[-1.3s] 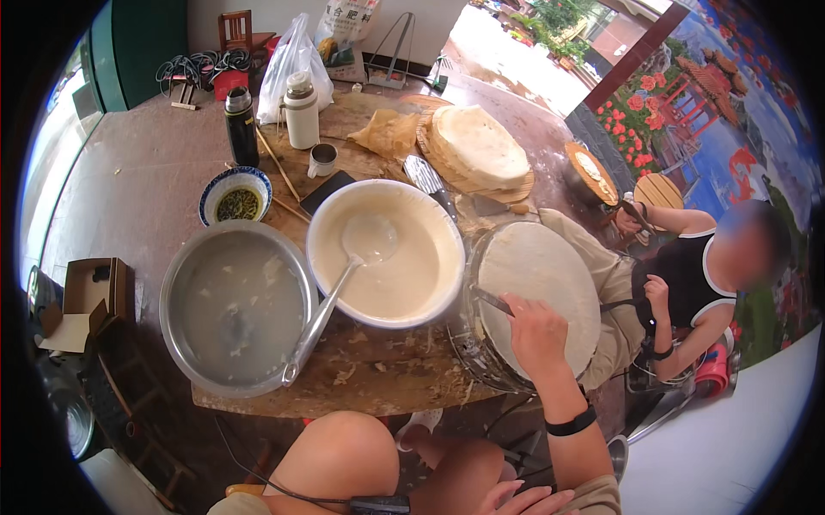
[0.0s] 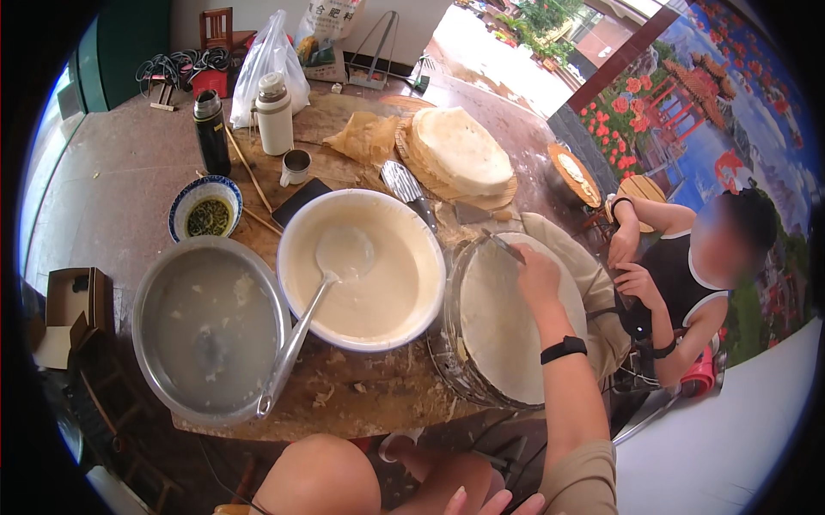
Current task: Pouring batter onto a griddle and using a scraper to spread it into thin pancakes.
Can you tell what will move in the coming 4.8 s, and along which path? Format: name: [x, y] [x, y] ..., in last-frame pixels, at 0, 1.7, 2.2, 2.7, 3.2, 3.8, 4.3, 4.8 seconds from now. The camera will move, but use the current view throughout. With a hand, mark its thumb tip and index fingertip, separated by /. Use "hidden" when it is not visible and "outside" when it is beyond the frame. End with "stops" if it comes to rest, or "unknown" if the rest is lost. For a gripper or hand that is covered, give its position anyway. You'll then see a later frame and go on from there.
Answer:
dark brown half-moon batter scraper: [505, 247] hidden [561, 390] [519, 381] [538, 282] [545, 285] [495, 363] [529, 404]
left hand: outside/[559, 514] [529, 504]/[544, 475] outside outside outside/[567, 504] outside/[563, 514] outside outside

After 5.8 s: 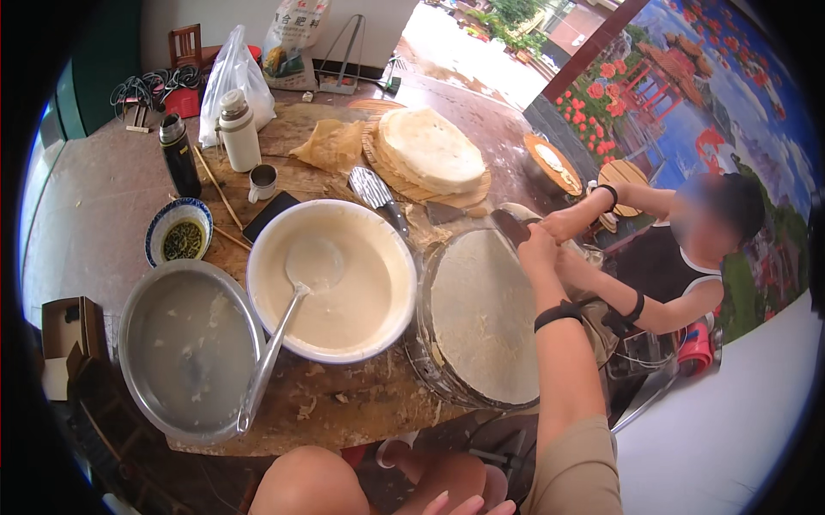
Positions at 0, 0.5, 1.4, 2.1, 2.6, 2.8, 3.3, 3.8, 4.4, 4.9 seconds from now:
dark brown half-moon batter scraper: [511, 229] [473, 239] [486, 284] [473, 335] [482, 388] [494, 404] [552, 301] [538, 289] [503, 356] [490, 389]
left hand: outside outside outside outside outside outside outside outside/[547, 514] outside outside
right hand: [527, 237]/[525, 228] [496, 246]/[488, 241] [506, 305]/[504, 291] [503, 343]/[496, 338] [510, 397]/[503, 388] [520, 412]/[513, 402] [565, 322]/[566, 303] [561, 303]/[556, 297] [528, 365]/[521, 358] [520, 396]/[514, 391]

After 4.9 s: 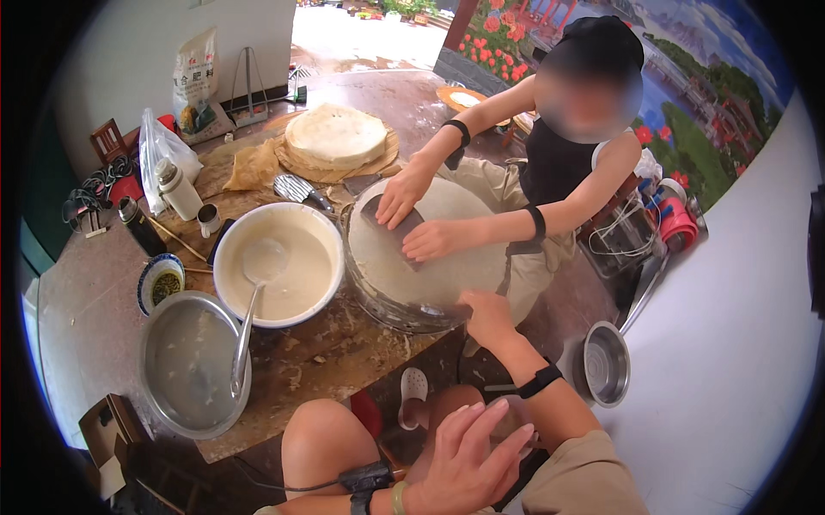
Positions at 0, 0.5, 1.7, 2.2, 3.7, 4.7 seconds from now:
dark brown half-moon batter scraper: [438, 310] [428, 230] [391, 217] [414, 275] [493, 239] [471, 286]
left hand: [510, 454]/[524, 426] [498, 458]/[509, 432] [480, 441]/[486, 406] [502, 453]/[510, 421] [514, 444]/[526, 409] [508, 452]/[520, 418]
right hand: [469, 308]/[460, 305] [446, 245]/[446, 225] [416, 213]/[410, 212] [441, 274]/[433, 271] [512, 251]/[507, 241] [496, 292]/[488, 284]

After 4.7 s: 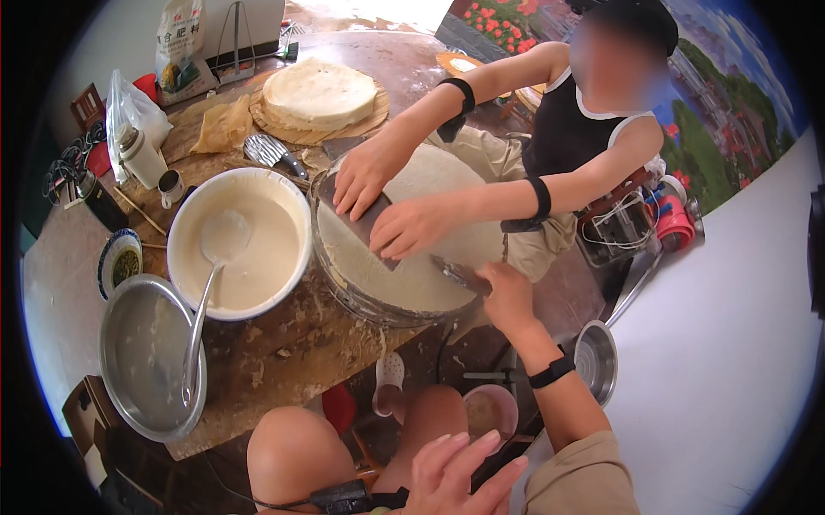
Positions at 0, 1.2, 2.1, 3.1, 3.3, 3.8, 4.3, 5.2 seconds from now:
dark brown half-moon batter scraper: [462, 276] [478, 201] [488, 227] [449, 274] [435, 290] [341, 215] [321, 222] [338, 230]
left hand: [496, 490]/[515, 460] [494, 477]/[511, 448] [485, 496]/[506, 468] [493, 495]/[510, 467] [488, 496]/[503, 470] [476, 500]/[489, 472] [485, 502]/[502, 472] [485, 506]/[497, 479]
right hand: [490, 285]/[482, 276] [499, 218]/[495, 202] [507, 240]/[503, 226] [474, 287]/[468, 270] [455, 303]/[451, 281] [374, 209]/[362, 206] [361, 222]/[344, 213] [365, 249]/[365, 237]

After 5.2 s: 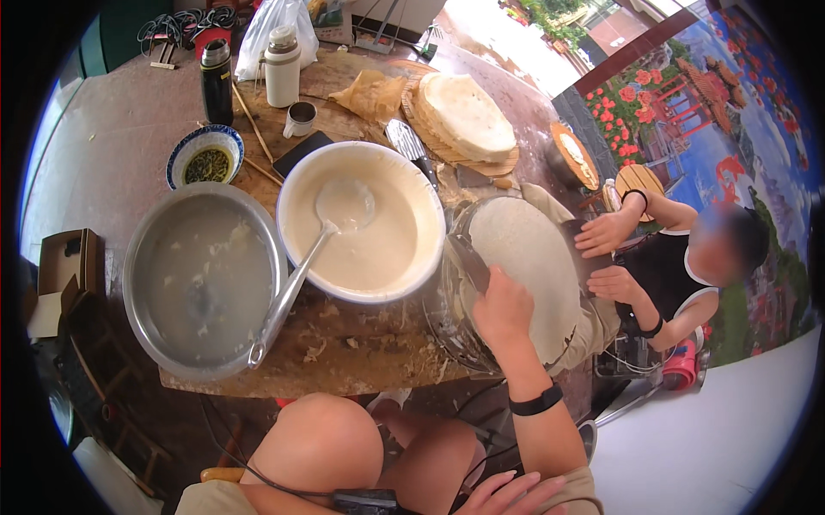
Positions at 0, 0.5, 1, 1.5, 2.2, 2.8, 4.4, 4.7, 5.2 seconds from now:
dark brown half-moon batter scraper: [469, 264] [486, 270] [561, 418] [612, 466] [594, 462] [559, 472] [234, 291] [225, 279] [198, 280]
steel wool scrubber: hidden hidden hidden hidden hidden hidden [223, 270] [204, 248] [186, 263]
left hand: outside/[557, 507] [543, 514]/[574, 496] [548, 437]/[533, 381] [529, 465]/[547, 454] unknown
right hand: [486, 292]/[491, 282] [483, 289]/[496, 259] [542, 455]/[565, 441] [583, 490]/[610, 457] [573, 477]/[597, 450] [519, 500]/[560, 454] [229, 305]/[249, 288] [218, 293]/[239, 278] [195, 284]/[214, 270]

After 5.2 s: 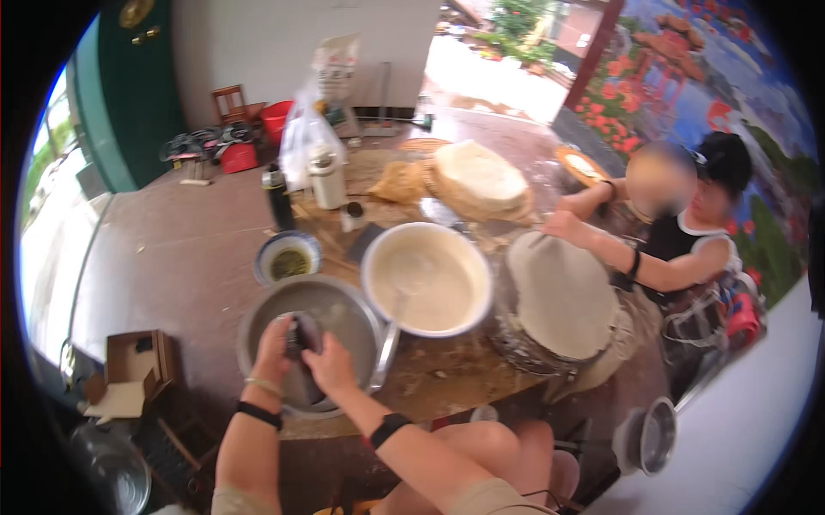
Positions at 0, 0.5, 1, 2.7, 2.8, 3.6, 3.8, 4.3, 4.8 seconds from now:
dark brown half-moon batter scraper: [307, 348] [328, 316] [343, 291] [542, 253] [543, 257] [555, 370] [577, 361] [546, 324] [564, 294]
steel wool scrubber: [291, 339] [311, 348] hidden hidden hidden hidden hidden hidden hidden
left hand: [289, 316]/[292, 315] [316, 341]/[321, 341] [324, 368]/[313, 342] [278, 385]/[258, 350] [278, 385]/[258, 350] [277, 376]/[257, 344] [279, 375]/[261, 342] unknown
right hand: [306, 350]/[319, 339] [325, 321]/[340, 316] [339, 296]/[353, 286] [563, 263]/[549, 250] [562, 266]/[549, 253] [576, 375]/[563, 362] [587, 375]/[587, 359] [553, 322]/[559, 313] [567, 288]/[578, 291]

